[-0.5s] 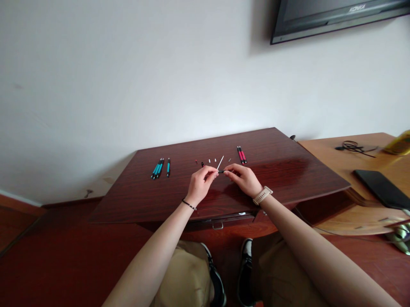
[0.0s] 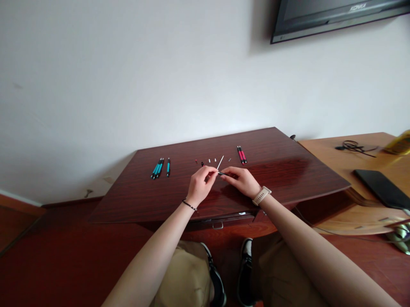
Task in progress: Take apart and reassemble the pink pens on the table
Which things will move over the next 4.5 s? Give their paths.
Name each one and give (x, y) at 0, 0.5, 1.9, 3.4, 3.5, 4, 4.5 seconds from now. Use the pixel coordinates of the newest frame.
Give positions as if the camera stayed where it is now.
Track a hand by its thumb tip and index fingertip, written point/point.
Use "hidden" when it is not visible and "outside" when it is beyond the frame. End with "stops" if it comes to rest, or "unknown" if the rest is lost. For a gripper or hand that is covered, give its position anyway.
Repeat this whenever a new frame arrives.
black pen grip section: (221, 174) (227, 170) (228, 173) (227, 166) stops
pink pen barrel: (202, 165) (202, 165) (203, 168) (201, 168) (202, 168) (201, 167) (211, 158)
left hand: (216, 174)/(217, 174) (212, 169)/(209, 161) (204, 166)/(205, 168) (206, 169)/(208, 163) (206, 168)/(207, 164) (206, 166)/(206, 165) (214, 159)/(215, 157)
right hand: (222, 177)/(220, 176) (226, 175)/(227, 174) (226, 179)/(226, 171) (227, 170)/(228, 168) (227, 170)/(228, 169) (230, 173)/(230, 162) (230, 172)/(230, 162)

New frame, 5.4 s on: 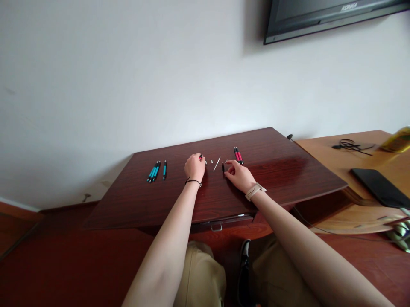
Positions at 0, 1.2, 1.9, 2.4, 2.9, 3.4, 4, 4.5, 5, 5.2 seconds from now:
pink pen barrel: (201, 157) (207, 159) (206, 159) (208, 159) (207, 159) (201, 169) (196, 172) (196, 171) stops
left hand: (203, 158)/(204, 158) (211, 158)/(212, 160) (210, 158)/(210, 160) (211, 160)/(210, 162) (211, 160)/(210, 163) (208, 167)/(209, 167) (201, 171)/(202, 168) (201, 170)/(200, 165) (198, 167)/(200, 167) (199, 166)/(202, 170)
right hand: (227, 174)/(227, 165) (228, 173)/(226, 165) (228, 173)/(227, 165) (228, 173)/(226, 166) (228, 173)/(227, 165) (224, 167)/(221, 163) (202, 170)/(202, 166) (205, 167)/(204, 169) (207, 176)/(203, 182) (210, 176)/(203, 182)

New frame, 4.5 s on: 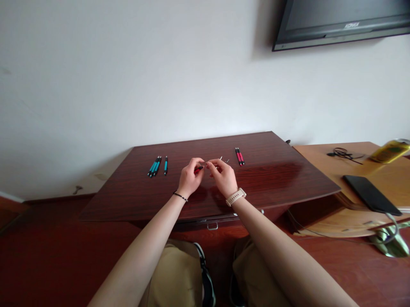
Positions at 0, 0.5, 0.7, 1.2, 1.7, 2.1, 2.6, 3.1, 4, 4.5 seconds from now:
pink pen barrel: (198, 168) (196, 167) (197, 165) (200, 158) (209, 168) (210, 169) (209, 172) (208, 171) (209, 168) (208, 164)
left hand: (203, 168)/(203, 163) (201, 164)/(203, 165) (202, 164)/(204, 167) (199, 161)/(197, 161) (205, 169)/(204, 167) (206, 169)/(206, 168) (215, 174)/(212, 173) (213, 172)/(210, 171) (213, 171)/(213, 172) (213, 168)/(212, 168)
right hand: (209, 165)/(207, 166) (209, 174)/(204, 180) (211, 174)/(205, 179) (215, 172)/(210, 174) (220, 169)/(214, 165) (220, 169)/(214, 167) (215, 164)/(211, 168) (208, 169)/(208, 163) (206, 172)/(204, 157) (230, 164)/(232, 150)

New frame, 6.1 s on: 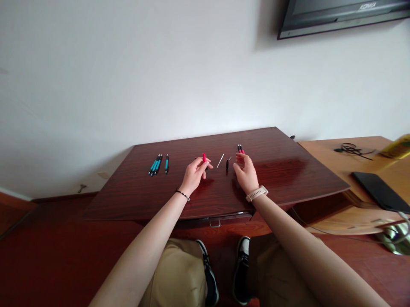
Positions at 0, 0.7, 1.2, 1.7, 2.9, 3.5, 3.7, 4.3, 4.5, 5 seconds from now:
pink pen barrel: (204, 159) (185, 155) (190, 155) (193, 156) (205, 161) (206, 162) (207, 162) (201, 156) stops
left hand: (207, 162)/(210, 163) (190, 157)/(190, 158) (197, 157)/(194, 157) (195, 158)/(196, 160) (209, 164)/(207, 166) (208, 166)/(206, 167) (207, 165)/(206, 166) (204, 158)/(203, 161) (204, 157)/(202, 161) (207, 162)/(204, 162)
right hand: (235, 164)/(236, 156) (235, 164)/(235, 156) (234, 164)/(233, 157) (234, 165)/(233, 158) (232, 164)/(231, 160) (233, 165)/(231, 160) (233, 165)/(231, 160) (232, 162)/(230, 156) (223, 164)/(219, 159) (207, 166)/(208, 164)

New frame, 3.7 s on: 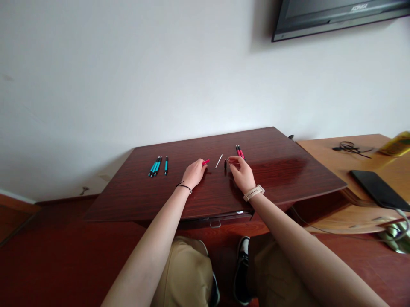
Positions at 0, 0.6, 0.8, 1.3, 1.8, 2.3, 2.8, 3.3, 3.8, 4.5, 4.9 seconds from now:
pink pen barrel: (206, 163) (199, 157) (199, 157) (201, 159) (199, 158) (189, 156) (191, 157) (193, 159) stops
left hand: (206, 166)/(205, 167) (203, 159)/(202, 162) (203, 158)/(201, 162) (205, 163)/(202, 163) (203, 159)/(203, 164) (192, 151)/(196, 156) (194, 153)/(200, 156) (195, 153)/(200, 161) stops
right hand: (231, 165)/(230, 160) (230, 163)/(228, 157) (220, 165)/(217, 160) (205, 167)/(207, 165) (206, 167)/(207, 168) (205, 166)/(207, 168) (203, 168)/(205, 169) (206, 166)/(208, 166) (206, 166)/(208, 168) stops

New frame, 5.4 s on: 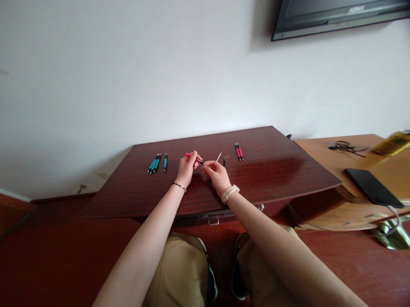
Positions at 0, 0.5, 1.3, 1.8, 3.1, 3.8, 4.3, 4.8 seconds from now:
left hand: (196, 151)/(200, 161) (193, 150)/(198, 159) (191, 151)/(191, 153) (184, 151)/(187, 153) (193, 153)/(195, 152) stops

